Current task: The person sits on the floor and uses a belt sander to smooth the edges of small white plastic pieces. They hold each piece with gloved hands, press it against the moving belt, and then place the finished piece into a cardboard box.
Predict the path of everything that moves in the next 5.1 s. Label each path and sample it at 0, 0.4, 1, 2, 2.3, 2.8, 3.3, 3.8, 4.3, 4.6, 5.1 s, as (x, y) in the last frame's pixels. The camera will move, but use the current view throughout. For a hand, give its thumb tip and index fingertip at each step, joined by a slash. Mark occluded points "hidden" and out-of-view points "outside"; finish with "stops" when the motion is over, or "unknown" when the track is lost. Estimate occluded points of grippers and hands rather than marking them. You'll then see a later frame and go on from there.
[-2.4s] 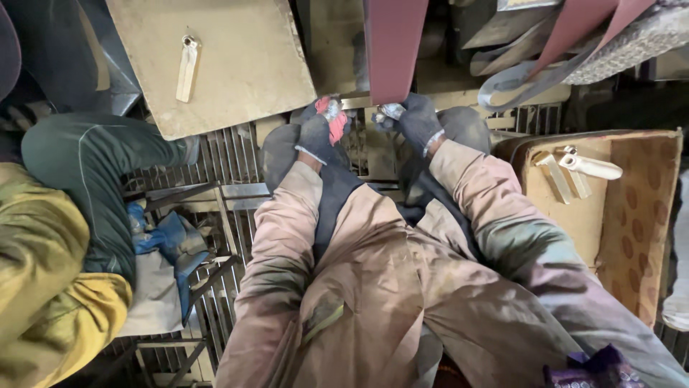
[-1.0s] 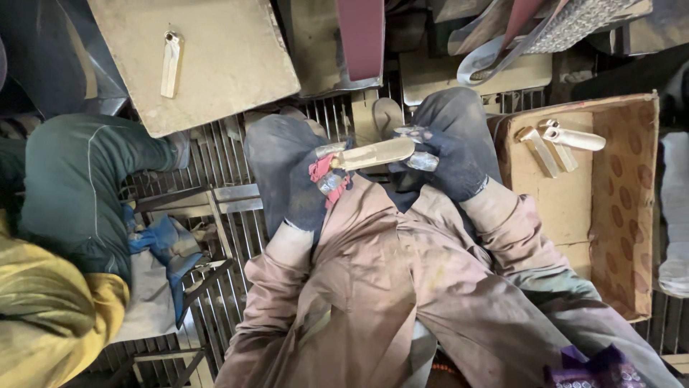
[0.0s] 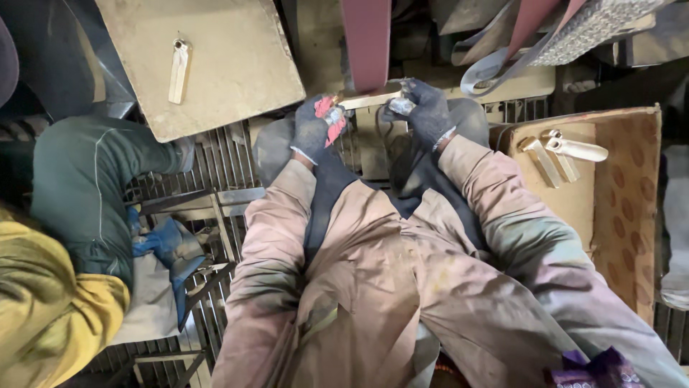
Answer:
shiny cream-colored lever handle piece: (369, 99) (370, 101) (376, 98) (381, 95) (384, 97) (386, 99) (392, 98) (387, 116) (405, 182) (405, 189) (396, 182)
left hand: (339, 111)/(339, 104) (336, 100)/(336, 100) (346, 106)/(346, 99) (351, 106)/(350, 101) (349, 98)/(351, 94) (353, 109)/(354, 104) (354, 107)/(356, 101) (346, 123)/(352, 121) (376, 213)/(371, 189) (361, 212)/(362, 195) (346, 199)/(351, 185)
right hand: (395, 101)/(396, 90) (396, 96)/(396, 92) (399, 98)/(398, 94) (408, 101)/(407, 94) (406, 96)/(405, 91) (410, 99)/(407, 94) (414, 101)/(412, 94) (418, 120)/(419, 108) (435, 185)/(428, 153) (436, 193)/(430, 157) (429, 190)/(421, 154)

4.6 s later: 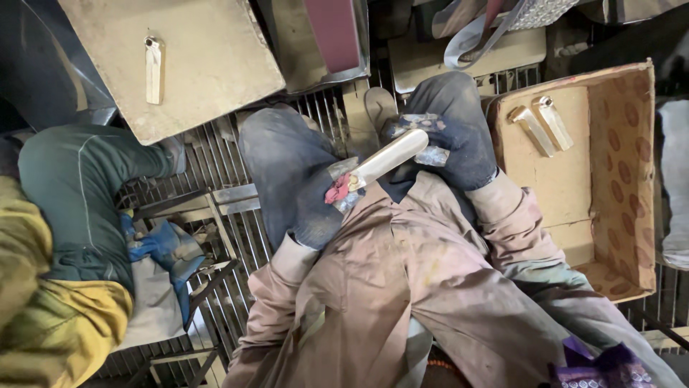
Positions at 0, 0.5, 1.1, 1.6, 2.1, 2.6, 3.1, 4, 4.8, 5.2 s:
shiny cream-colored lever handle piece: (388, 158) (378, 153) (365, 74) (356, 75) (349, 79) (354, 91) (387, 135) (392, 140) (444, 134) (564, 122)
left hand: (347, 188)/(346, 171) (331, 176)/(334, 161) (331, 84)/(331, 81) (322, 89)/(322, 88) (314, 88)/(315, 90) (317, 109)/(324, 107) (372, 179)/(376, 164) (375, 183)/(379, 165) (365, 181)/(372, 170) (354, 172)/(366, 167)
right hand: (416, 157)/(407, 121) (409, 155)/(398, 120) (389, 67)/(387, 62) (380, 68)/(376, 59) (373, 69)/(370, 63) (379, 73)/(373, 71) (418, 101)/(395, 87) (429, 86)/(391, 88) (478, 111)/(480, 87) (595, 117)/(600, 95)

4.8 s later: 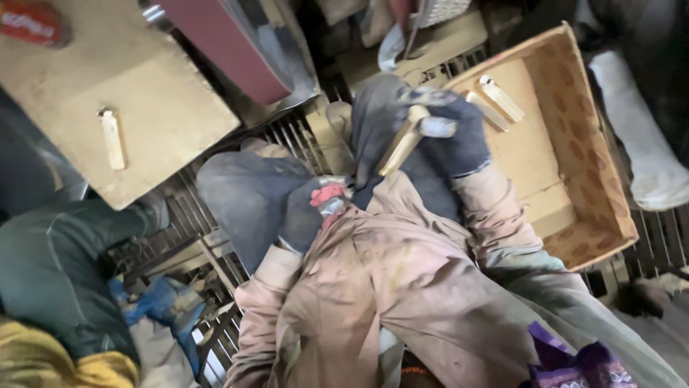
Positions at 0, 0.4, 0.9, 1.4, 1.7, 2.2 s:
shiny cream-colored lever handle piece: (402, 143) (511, 108) stops
left hand: (338, 203)/(342, 191) (328, 195)/(338, 188) (330, 192)/(338, 185) (330, 184)/(335, 174) (279, 161)/(279, 153) (165, 118)/(129, 107)
right hand: (419, 121)/(416, 99) (531, 103)/(530, 81) (411, 128)/(406, 136) (382, 120)/(385, 118) (380, 112)/(385, 111) (381, 108)/(390, 106)

